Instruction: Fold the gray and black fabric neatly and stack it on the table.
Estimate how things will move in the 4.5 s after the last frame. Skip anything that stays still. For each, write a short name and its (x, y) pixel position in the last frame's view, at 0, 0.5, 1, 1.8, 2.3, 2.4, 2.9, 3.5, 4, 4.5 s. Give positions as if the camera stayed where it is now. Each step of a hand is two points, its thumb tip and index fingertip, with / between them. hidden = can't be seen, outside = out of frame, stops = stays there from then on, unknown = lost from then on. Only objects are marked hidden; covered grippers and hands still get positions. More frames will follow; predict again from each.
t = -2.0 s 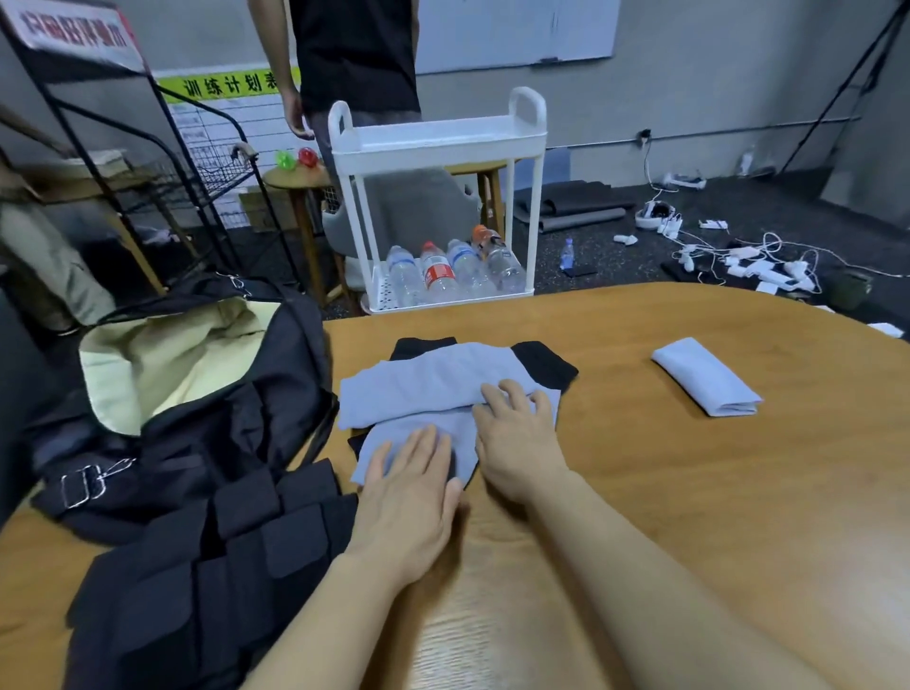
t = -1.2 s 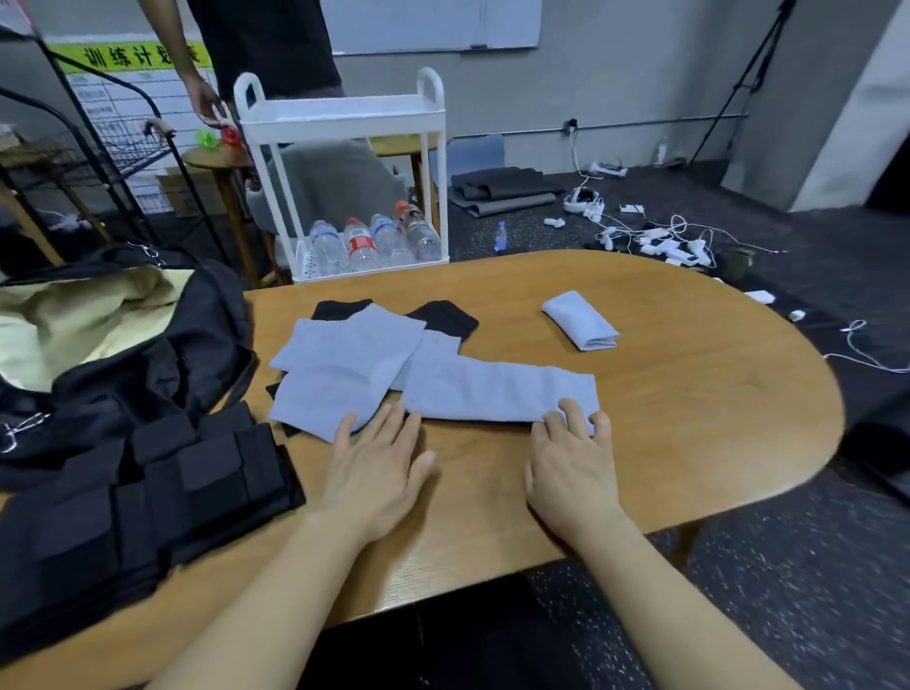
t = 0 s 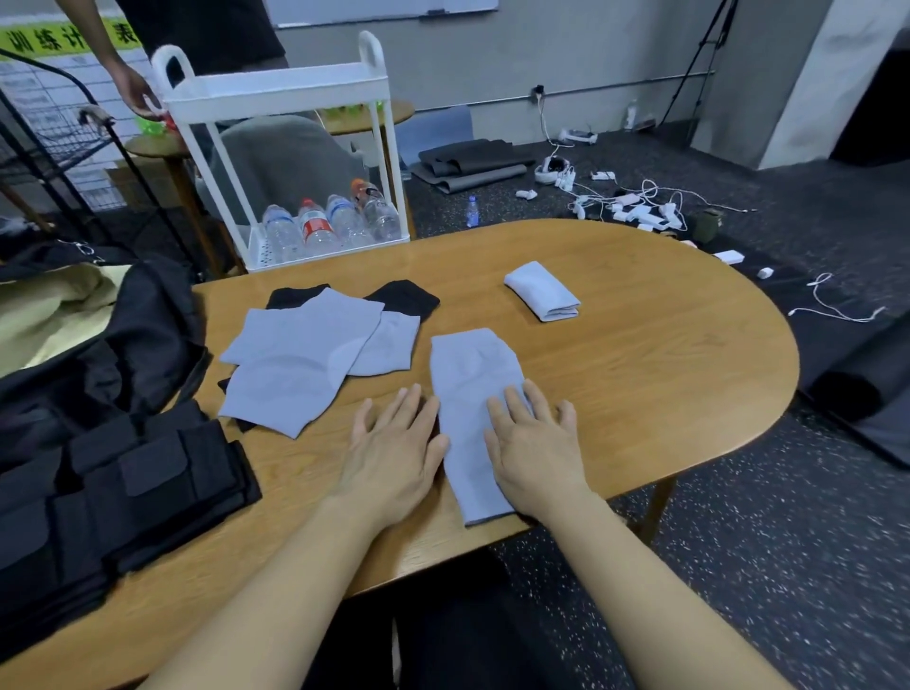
gray fabric sleeve: (481, 420) (460, 410) (462, 417) (465, 424) (466, 417) (466, 417) (462, 415) (459, 390) stops
left hand: (445, 431)/(435, 388) (462, 440)/(451, 389) (447, 462)/(420, 403) (456, 386)/(433, 337) (437, 386)/(420, 338) (433, 386)/(427, 344) (448, 520)/(449, 495) (435, 413)/(441, 406) (429, 410)/(418, 382) (462, 453)/(458, 410)
right hand: (491, 422)/(493, 391) (465, 434)/(472, 395) (488, 443)/(517, 393) (462, 360)/(472, 330) (486, 364)/(512, 333) (498, 365)/(516, 331) (497, 490)/(493, 472) (491, 409)/(507, 430) (493, 404)/(509, 425) (479, 439)/(472, 411)

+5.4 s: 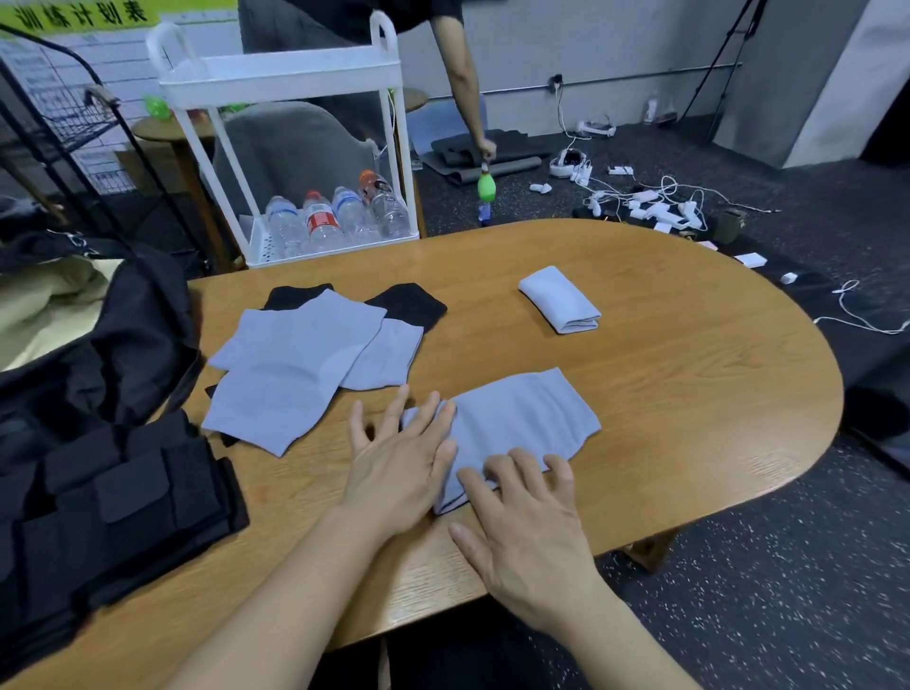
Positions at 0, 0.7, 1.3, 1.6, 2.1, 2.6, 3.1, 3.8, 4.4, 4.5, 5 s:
gray fabric sleeve: (505, 430) (494, 424) (482, 424) (476, 423) (470, 452) (467, 445) (462, 424) (459, 410) (466, 428) (466, 428) (465, 420)
left hand: (448, 436)/(452, 393) (518, 460)/(503, 476) (458, 449)/(466, 442) (488, 477)/(494, 485) (436, 500)/(448, 501) (443, 505)/(456, 502) (444, 427)/(425, 394) (465, 468)/(467, 418) (434, 486)/(408, 451) (442, 498)/(421, 435) (444, 458)/(447, 460)
right hand: (454, 519)/(472, 493) (534, 411)/(535, 417) (521, 448)/(527, 448) (530, 441)/(527, 451) (511, 514)/(505, 494) (518, 524)/(495, 482) (490, 421)/(505, 424) (474, 443)/(466, 406) (507, 474)/(517, 406) (501, 462)/(515, 402) (506, 485)/(477, 443)

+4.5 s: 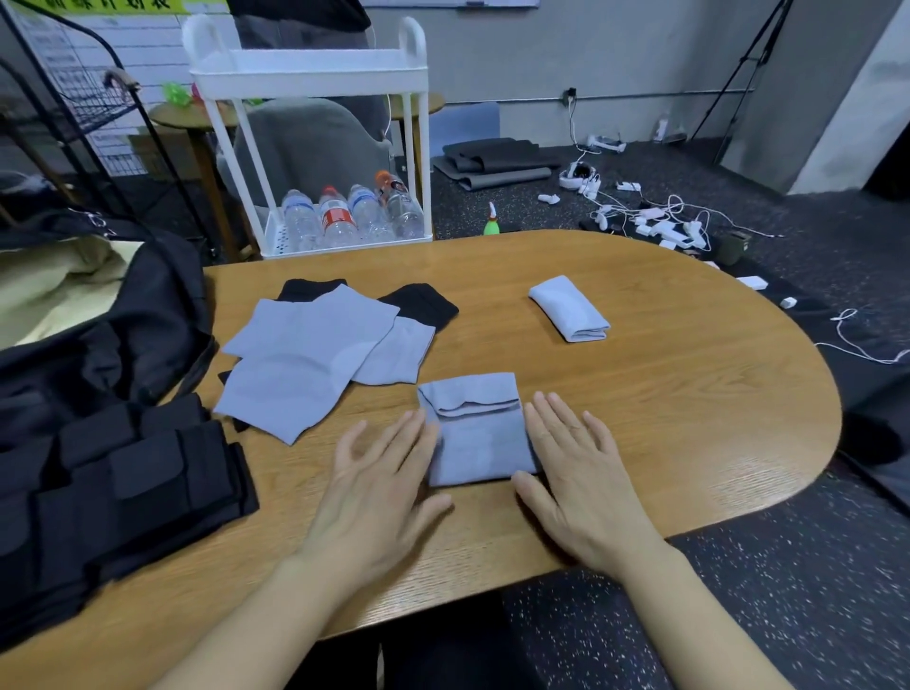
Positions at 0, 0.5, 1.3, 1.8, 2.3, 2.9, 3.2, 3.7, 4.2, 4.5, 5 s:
gray fabric sleeve: (476, 430) (476, 421) (477, 391) (478, 396) (483, 390) (477, 396) (481, 392) (514, 359) (530, 316) (539, 312) (529, 313)
left hand: (450, 496)/(431, 433) (454, 457)/(456, 460) (446, 367)/(436, 363) (427, 374)/(415, 359) (468, 374)/(472, 343) (456, 407)/(435, 369) (477, 426)/(466, 384) (494, 365)/(492, 347) (515, 311)/(519, 304) (520, 308)/(527, 297) (377, 339)/(380, 302)
right hand: (510, 464)/(524, 407) (513, 487)/(484, 445) (501, 373)/(508, 367) (530, 377)/(550, 357) (500, 390)/(495, 357) (494, 411)/(506, 369) (529, 428)/(510, 403) (538, 412)/(525, 400) (535, 364)/(532, 349) (540, 359)/(539, 340) (459, 380)/(454, 359)

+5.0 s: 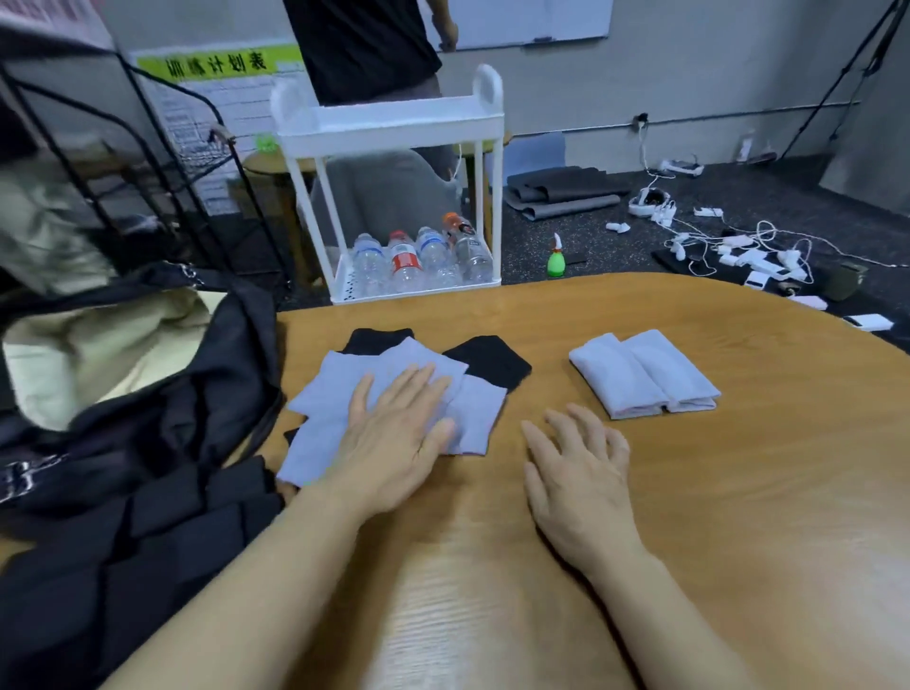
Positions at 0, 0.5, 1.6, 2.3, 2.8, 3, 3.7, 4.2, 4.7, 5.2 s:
gray fabric sleeve: (367, 410) (377, 421) (482, 499) (554, 509) (536, 531) (522, 546) (519, 558) (522, 544) (522, 548) (513, 556)
gray fabric sleeve: (405, 403) (405, 403) (417, 439) (421, 433) (374, 395) stops
black fabric sleeves: (491, 360) (491, 360) (483, 371) (474, 365) (424, 339) stops
left hand: (443, 419)/(445, 367) (298, 444)/(308, 383) (410, 487)/(403, 493) (450, 485)/(441, 432) (398, 438)/(392, 397) (395, 438)/(388, 395) (505, 479)/(495, 429) (495, 476)/(460, 423) (463, 506)/(442, 450) (505, 657)/(485, 527)
right hand: (532, 461)/(526, 433) (391, 507)/(384, 495) (583, 565)/(590, 565) (530, 519)/(562, 461) (504, 543)/(549, 475) (486, 555)/(536, 486) (511, 491)/(520, 426) (526, 475)/(548, 423) (584, 490)/(604, 459) (542, 661)/(549, 527)

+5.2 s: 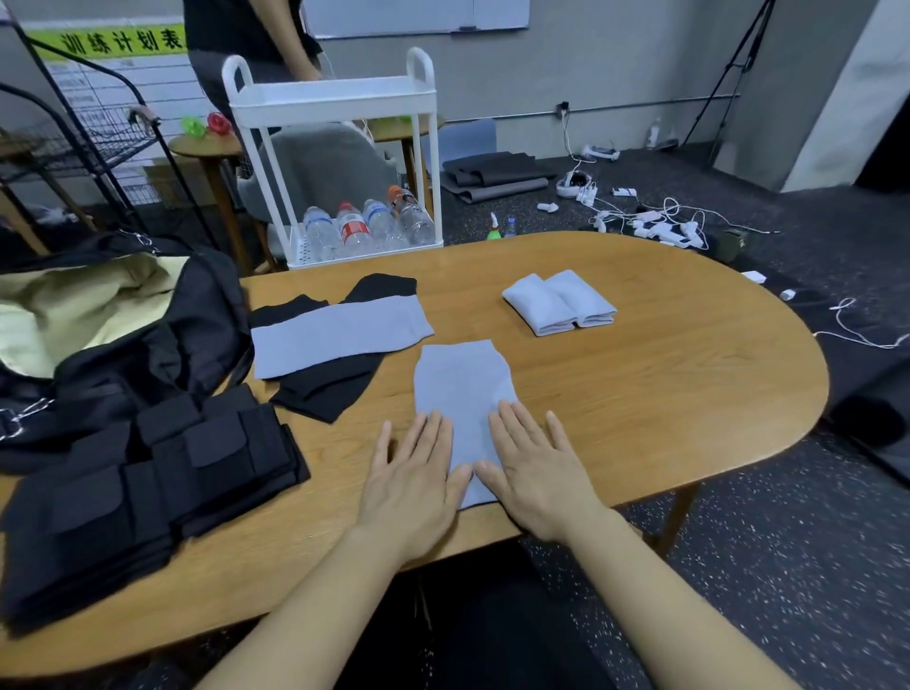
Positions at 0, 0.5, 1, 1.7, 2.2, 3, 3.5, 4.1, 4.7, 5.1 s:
gray fabric sleeve: (468, 420) (465, 420) (470, 417) (464, 397) (464, 396) (462, 392) (483, 395) (467, 389) (487, 393) (486, 400)
left hand: (466, 464)/(446, 409) (436, 457)/(419, 407) (451, 489)/(460, 487) (446, 405)/(426, 437) (439, 411)/(428, 404) (486, 447)/(448, 403) (453, 407)/(428, 372) (501, 416)/(489, 409) (460, 420)/(466, 415) (442, 419)/(457, 411)
right hand: (490, 462)/(494, 403) (494, 440)/(509, 397) (526, 506)/(498, 455) (503, 407)/(507, 419) (503, 398)/(512, 402) (492, 446)/(491, 411) (478, 477)/(478, 447) (505, 381)/(488, 375) (507, 408)/(514, 404) (502, 406)/(517, 394)

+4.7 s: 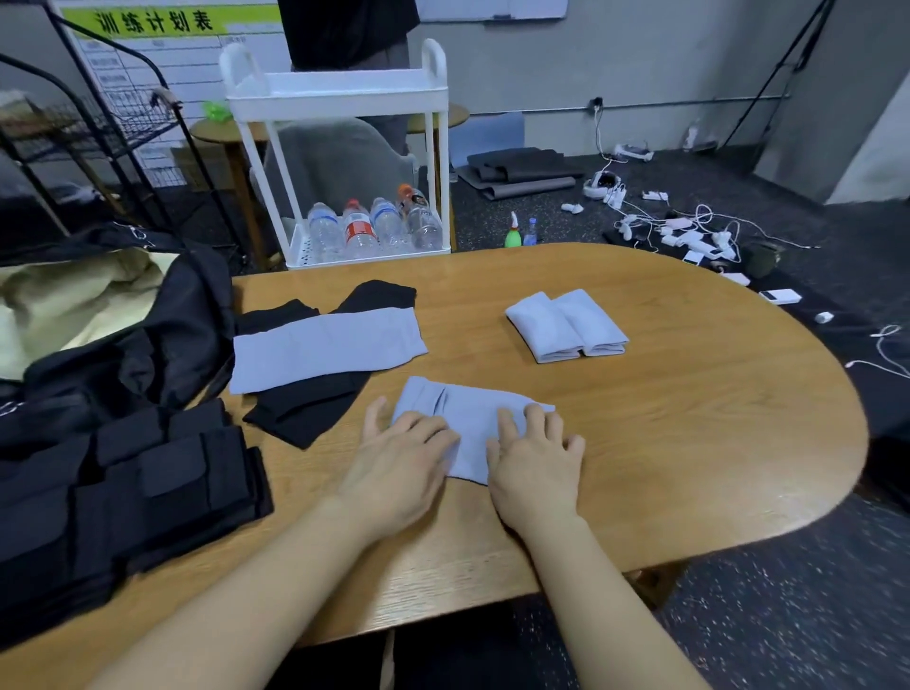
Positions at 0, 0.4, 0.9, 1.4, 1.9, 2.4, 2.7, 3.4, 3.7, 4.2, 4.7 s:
gray fabric sleeve: (475, 427) (472, 437) (460, 446) (461, 471) (451, 454) (452, 457) (451, 446) (454, 429) stops
left hand: (440, 459)/(450, 451) (420, 458)/(440, 445) (445, 481)/(450, 484) (418, 491)/(427, 491) (440, 527)/(434, 489) (418, 515)/(416, 516) (420, 527)/(432, 495) (427, 421)/(400, 456) (421, 433)/(401, 446) (380, 454)/(423, 434) (419, 489)/(415, 451)
right hand: (496, 447)/(505, 438) (488, 447)/(508, 431) (514, 464)/(516, 467) (489, 525)/(501, 514) (487, 507)/(490, 489) (502, 526)/(479, 489) (495, 475)/(481, 464) (493, 419)/(502, 430) (498, 425)/(509, 434) (529, 418)/(524, 421) (471, 481)/(498, 461)

